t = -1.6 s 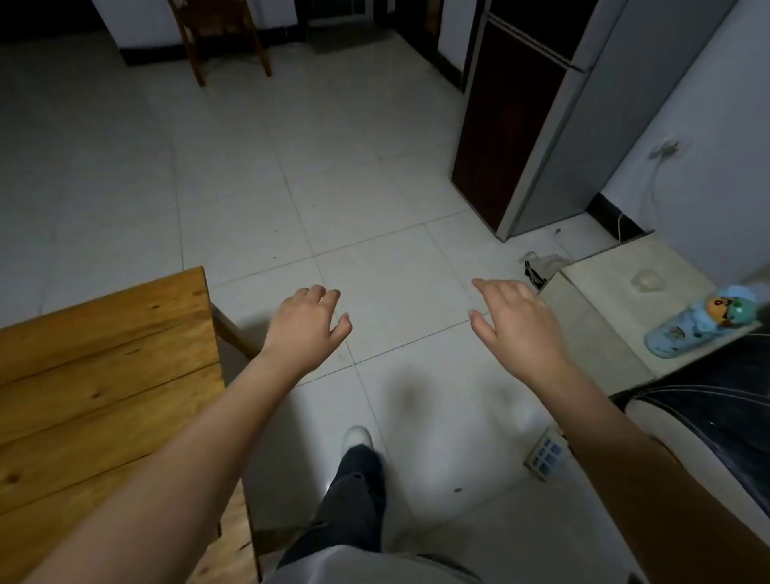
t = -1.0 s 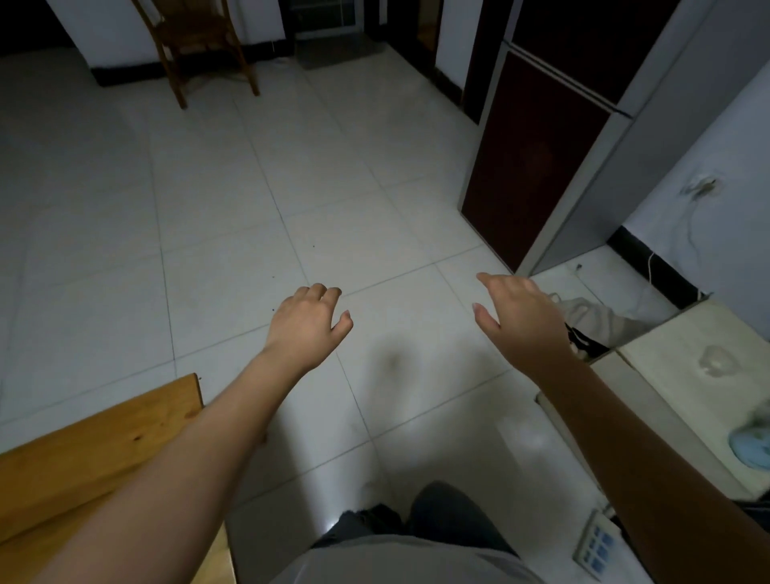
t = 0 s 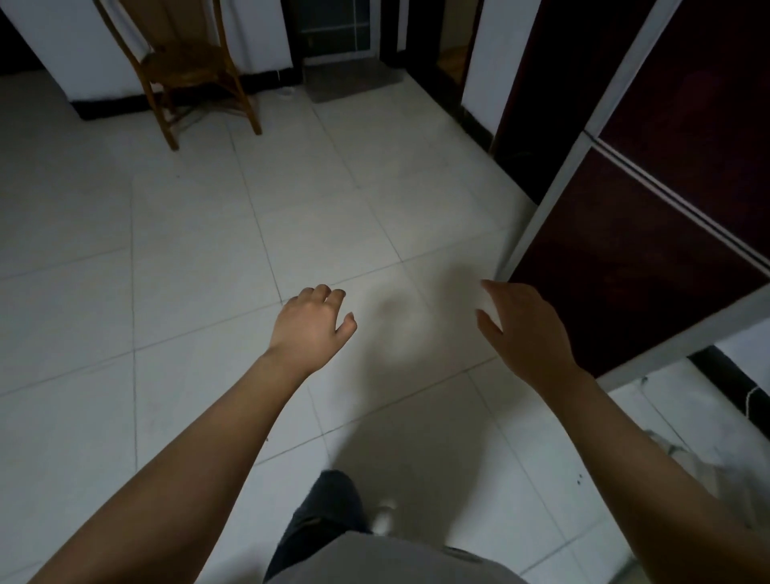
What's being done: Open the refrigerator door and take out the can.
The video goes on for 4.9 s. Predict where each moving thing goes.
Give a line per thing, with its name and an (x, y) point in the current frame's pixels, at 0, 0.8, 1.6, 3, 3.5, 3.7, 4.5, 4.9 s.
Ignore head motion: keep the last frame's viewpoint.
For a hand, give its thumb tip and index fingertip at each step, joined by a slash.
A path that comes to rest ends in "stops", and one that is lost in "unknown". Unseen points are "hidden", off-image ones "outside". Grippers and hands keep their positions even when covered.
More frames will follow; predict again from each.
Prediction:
dark red upper refrigerator door: (698, 108) (698, 108) (698, 108) (698, 108) outside outside outside outside
left hand: (349, 311)/(339, 291) (427, 91)/(423, 95) (503, 71)/(507, 66) (636, 14)/outside (633, 22)/outside (632, 23)/outside (614, 26)/(649, 5) (604, 39)/(645, 14)
right hand: (478, 313)/(486, 283) (496, 124)/(511, 116) (574, 96)/(594, 87) outside outside outside outside outside

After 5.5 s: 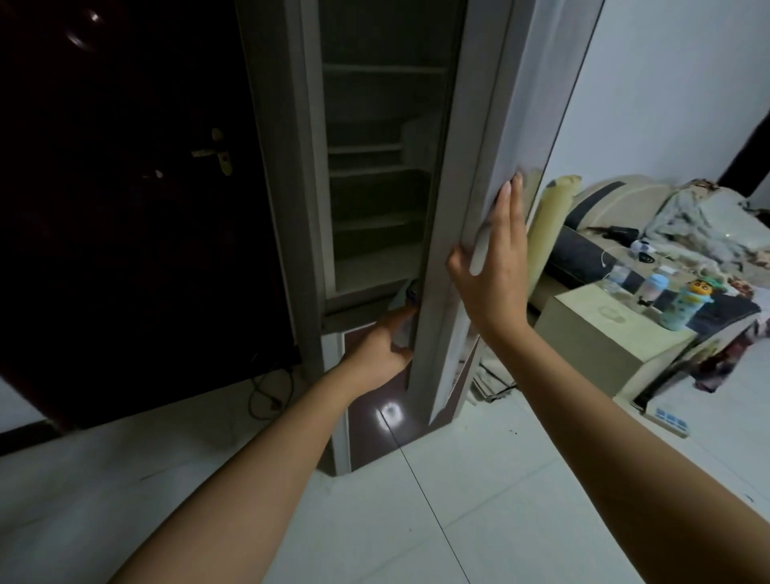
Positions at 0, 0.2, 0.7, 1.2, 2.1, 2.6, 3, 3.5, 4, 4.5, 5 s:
dark red upper refrigerator door: (499, 193) (515, 208) (607, 237) (649, 234) (648, 222) (654, 224) (649, 219) (643, 221) (641, 222) (655, 216) (647, 231)
blue Pepsi can: (413, 293) (413, 293) (413, 293) (413, 293) (413, 293) (413, 293) (660, 274) (651, 282) (645, 273) (655, 270) (598, 331)
left hand: (415, 346)/(419, 301) (458, 366)/(462, 315) (563, 396)/(575, 343) (648, 393)/(688, 356) (564, 344)/(585, 334) (594, 347)/(599, 332) (652, 351)/(638, 331) (648, 357)/(627, 332) (632, 340)/(624, 314) (630, 318)/(629, 291) (596, 348)/(565, 302)
right hand: (455, 244)/(511, 183) (507, 278)/(558, 221) (667, 326)/(700, 285) (745, 376)/outside (724, 353)/outside (740, 345)/outside (745, 349)/outside (735, 350)/outside (736, 354)/outside outside (754, 351)/outside

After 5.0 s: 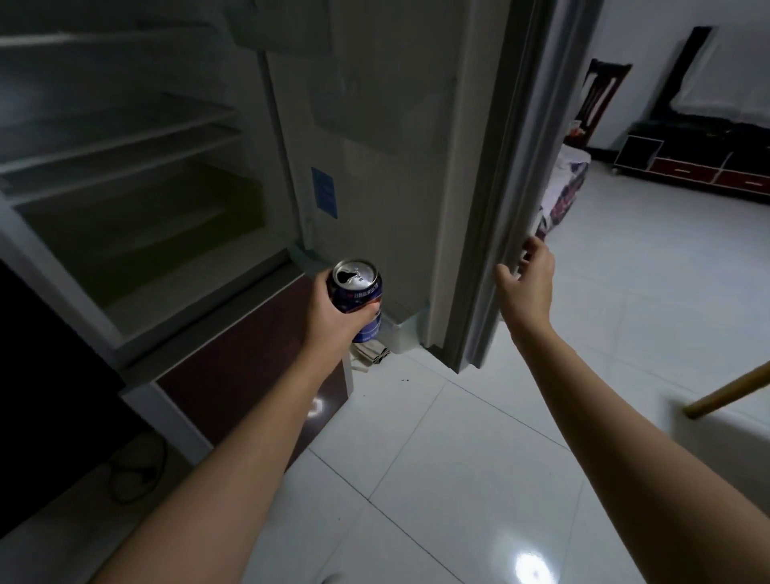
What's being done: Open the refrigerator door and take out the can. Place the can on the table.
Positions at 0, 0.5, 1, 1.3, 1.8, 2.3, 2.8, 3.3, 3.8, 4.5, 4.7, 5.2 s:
dark red upper refrigerator door: (415, 175) (369, 205) (253, 215) (211, 195) (166, 183) (156, 180) (178, 201) (178, 201) (178, 201) hidden hidden hidden
blue Pepsi can: (356, 299) (258, 370) (77, 395) outside outside outside outside (97, 377) (356, 434) outside outside hidden
left hand: (379, 308)/(344, 272) (291, 364)/(242, 328) (132, 383)/(71, 355) (35, 384)/outside outside outside outside (172, 377)/(139, 342) (390, 438)/(372, 385) outside outside outside
right hand: (497, 263)/(520, 236) (414, 298)/(422, 258) (224, 344)/(242, 281) (116, 345)/(124, 277) (23, 312)/(30, 254) (10, 300)/(19, 246) (38, 306)/(30, 249) (216, 368)/(205, 385) (414, 431)/(391, 443) outside outside outside

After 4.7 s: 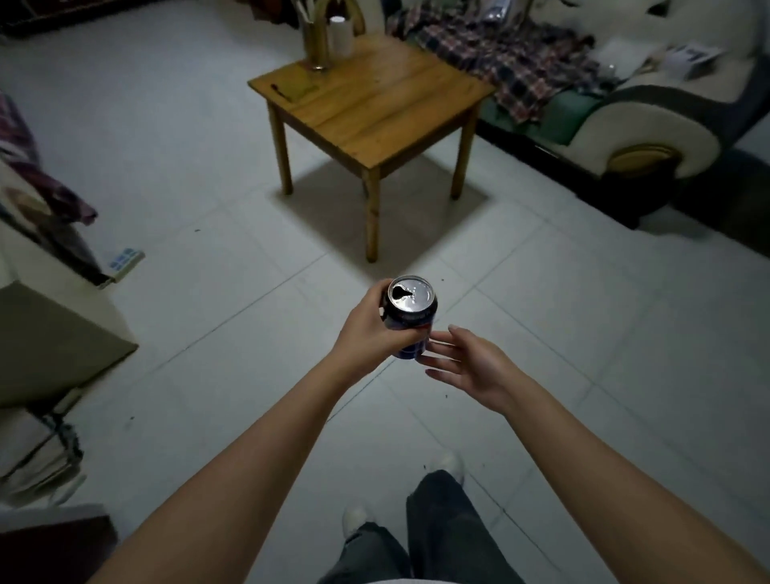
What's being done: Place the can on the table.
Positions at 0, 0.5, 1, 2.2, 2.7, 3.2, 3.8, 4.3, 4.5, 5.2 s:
blue Pepsi can: (409, 314) (550, 288) (611, 242) (612, 72) (569, 27) (484, 20) (432, 13) (412, 21) (407, 30) (402, 58)
left hand: (432, 331)/(407, 285) (566, 307)/(552, 262) (624, 258)/(611, 220) (623, 78)/(612, 60) (583, 31)/(563, 20) (493, 26)/(477, 15) (443, 18)/(426, 9) (423, 24)/(405, 19) (418, 34)/(401, 28) (411, 60)/(394, 56)
right hand: (447, 329)/(425, 339) (572, 318)/(546, 319) (627, 274)/(605, 274) (623, 98)/(610, 101) (578, 51)/(571, 52) (492, 38)/(487, 42) (441, 29)/(435, 44) (420, 32)/(415, 46) (414, 42)/(410, 55) (407, 64)/(406, 63)

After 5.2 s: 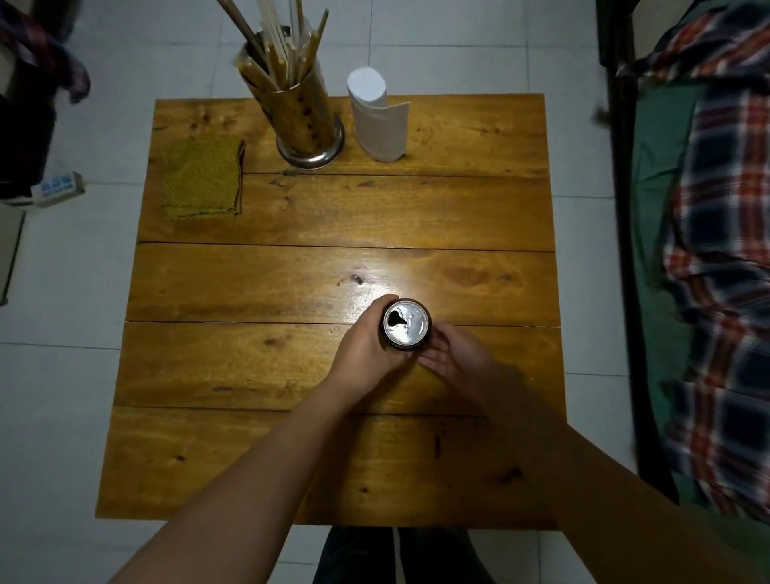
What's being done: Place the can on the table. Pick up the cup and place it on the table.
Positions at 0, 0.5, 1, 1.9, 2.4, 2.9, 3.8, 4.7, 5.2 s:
left hand: (415, 353)/(399, 300) (411, 365)/(397, 310) (397, 370)/(383, 303) (140, 504)/(111, 449) outside outside outside outside outside
right hand: (429, 324)/(420, 327) (428, 332)/(418, 338) (429, 336)/(418, 336) (302, 415)/(269, 373) outside outside outside outside outside

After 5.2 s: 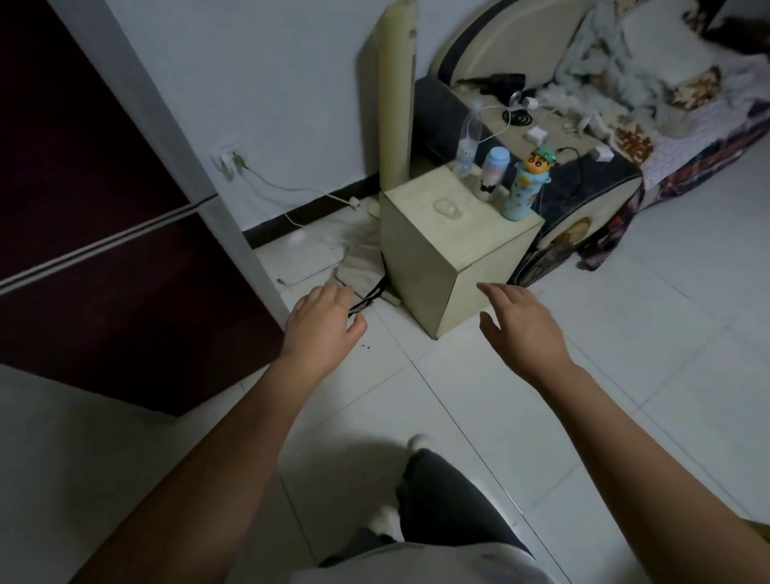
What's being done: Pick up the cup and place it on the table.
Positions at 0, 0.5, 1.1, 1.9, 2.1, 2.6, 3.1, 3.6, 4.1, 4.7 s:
clear plastic cup: (448, 208) (448, 208) (448, 208) (448, 208) (448, 208) (455, 208) (472, 186) (513, 146) (573, 203) (621, 435)
left hand: (357, 313)/(347, 294) (395, 198)/(388, 190) (426, 150)/(420, 149) (434, 197)/(438, 187) (433, 208)/(438, 197) (430, 215)/(436, 205) (441, 198)/(445, 192) (490, 149)/(493, 160) (559, 189)/(555, 205) (626, 400)/(597, 423)
right hand: (485, 313)/(484, 283) (483, 205)/(483, 188) (495, 167)/(497, 154) (469, 210)/(478, 195) (459, 216)/(473, 197) (446, 205)/(465, 193) (459, 185)/(481, 170) (493, 144)/(532, 124) (546, 189)/(600, 186) (590, 397)/(664, 445)

